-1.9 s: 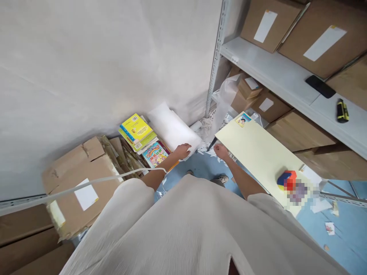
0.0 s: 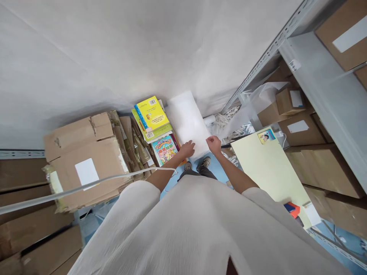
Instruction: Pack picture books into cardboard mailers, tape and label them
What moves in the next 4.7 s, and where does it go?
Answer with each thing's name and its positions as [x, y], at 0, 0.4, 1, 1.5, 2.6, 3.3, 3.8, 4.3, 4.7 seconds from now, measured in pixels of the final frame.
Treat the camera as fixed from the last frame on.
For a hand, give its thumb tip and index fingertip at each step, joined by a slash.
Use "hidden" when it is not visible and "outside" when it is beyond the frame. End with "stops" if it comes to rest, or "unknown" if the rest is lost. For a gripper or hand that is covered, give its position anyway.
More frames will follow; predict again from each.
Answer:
white foam wrapping sheet: [189, 124] [207, 130] [247, 150] [260, 164] [256, 159] stops
small blue and yellow picture book: [266, 136] [266, 136] [266, 136] [266, 136] [266, 136] [266, 136] [265, 133] [277, 149] [273, 177]
left hand: [192, 150]/[194, 145] [200, 151]/[203, 146] [230, 159]/[235, 154] [243, 167]/[247, 162] [244, 158]/[245, 156] [247, 144]/[255, 136] [246, 143]/[258, 135] [246, 142]/[256, 138] [250, 151]/[252, 151]
right hand: [207, 140]/[207, 140] [229, 148]/[230, 146] [265, 175]/[265, 173] [277, 186]/[276, 182] [261, 183]/[260, 178] [263, 143]/[262, 143] [259, 139]/[259, 140] [271, 154]/[270, 157] [268, 180]/[266, 184]

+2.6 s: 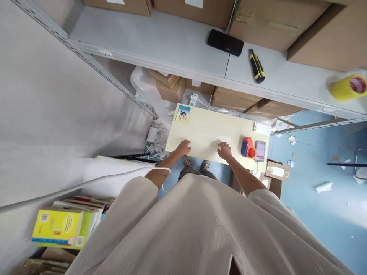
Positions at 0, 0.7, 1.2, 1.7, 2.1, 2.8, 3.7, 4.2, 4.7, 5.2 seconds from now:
white foam wrapping sheet: [198, 138] [198, 141] [198, 141] [198, 139] [198, 140] [198, 141] [199, 142] [204, 141] [208, 141] [209, 142]
small blue and yellow picture book: [183, 114] [183, 114] [183, 113] [199, 117] [216, 141] [214, 142] stops
left hand: [190, 147]/[191, 142] [182, 134]/[182, 121] [181, 134]/[181, 119] [179, 134]/[182, 123] [187, 139]/[190, 136] [205, 154]/[213, 148] [209, 152]/[216, 145] [205, 150]/[209, 140] [204, 151]/[211, 144] [206, 151]/[210, 147]
right hand: [219, 150]/[216, 146] [188, 123]/[190, 121] [185, 120]/[187, 120] [201, 124]/[204, 126] [217, 146]/[221, 148] [225, 151]/[224, 149] [224, 150]/[225, 148] [212, 147]/[213, 144] unknown

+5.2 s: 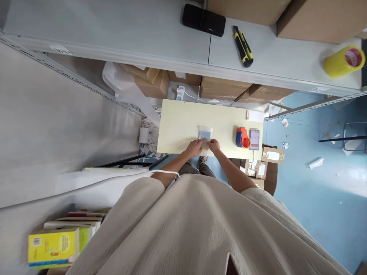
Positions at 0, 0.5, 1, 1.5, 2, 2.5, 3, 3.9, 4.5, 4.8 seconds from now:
white foam wrapping sheet: [203, 137] [195, 134] [197, 138] [199, 136] [188, 135] [187, 136] [185, 132] [170, 112] [173, 116] [173, 116]
small blue and yellow picture book: [204, 136] [197, 133] [199, 136] [200, 135] [189, 134] [188, 134] [187, 130] [171, 111] [170, 114] [170, 114]
left hand: [201, 148]/[204, 142] [193, 139]/[194, 141] [193, 141]/[193, 138] [195, 143]/[196, 139] [183, 140]/[183, 134] [177, 139]/[175, 133] [181, 141]/[182, 135] [173, 130]/[172, 121] [169, 134]/[170, 127] [173, 140]/[173, 131]
right hand: [206, 142]/[209, 143] [199, 135]/[198, 140] [203, 142]/[204, 141] [203, 138]/[204, 140] [193, 139]/[195, 139] [191, 141]/[193, 140] [186, 138]/[190, 138] [173, 121]/[175, 119] [180, 127]/[182, 127] [183, 132]/[183, 131]

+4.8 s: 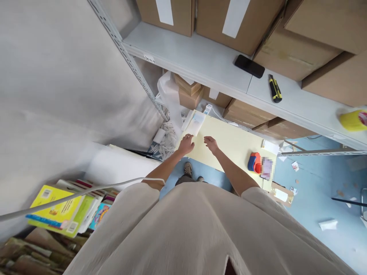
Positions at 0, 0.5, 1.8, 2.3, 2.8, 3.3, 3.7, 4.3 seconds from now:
left hand: [192, 143]/[194, 136] [190, 164]/[189, 155] outside outside outside outside outside outside
right hand: [204, 139]/[204, 139] [203, 156]/[202, 154] [100, 261]/[103, 254] outside/[79, 270] unknown

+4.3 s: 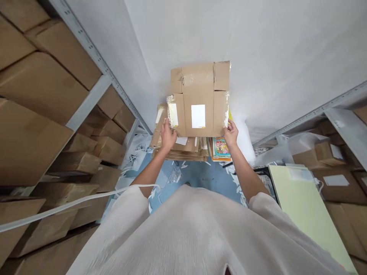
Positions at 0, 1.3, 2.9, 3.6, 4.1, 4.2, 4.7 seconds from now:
cardboard mailer box with white label: [198, 103] [318, 198] [306, 199] [300, 198] [311, 199] [316, 198] [343, 204]
left hand: [175, 131]/[168, 117] [282, 174]/[291, 171] [281, 185]/[280, 182] [280, 189]/[278, 183] [292, 182]/[293, 178] [296, 179]/[299, 176] [307, 175]/[312, 174]
right hand: [223, 126]/[226, 119] [322, 232]/[321, 229] [322, 219]/[320, 218] unknown

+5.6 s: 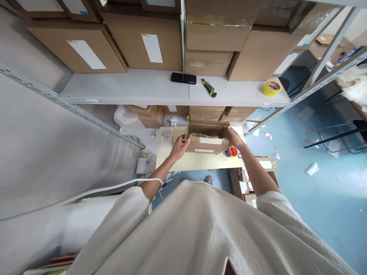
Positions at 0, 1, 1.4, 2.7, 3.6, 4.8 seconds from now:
cardboard mailer box with white label: [207, 136] [209, 138] [209, 137] [201, 141] [202, 143] [202, 144]
left hand: [190, 139]/[188, 137] [195, 143]/[195, 133] [195, 142]/[195, 133] [192, 141]/[188, 136] [189, 145]/[188, 139] [199, 150]/[199, 144]

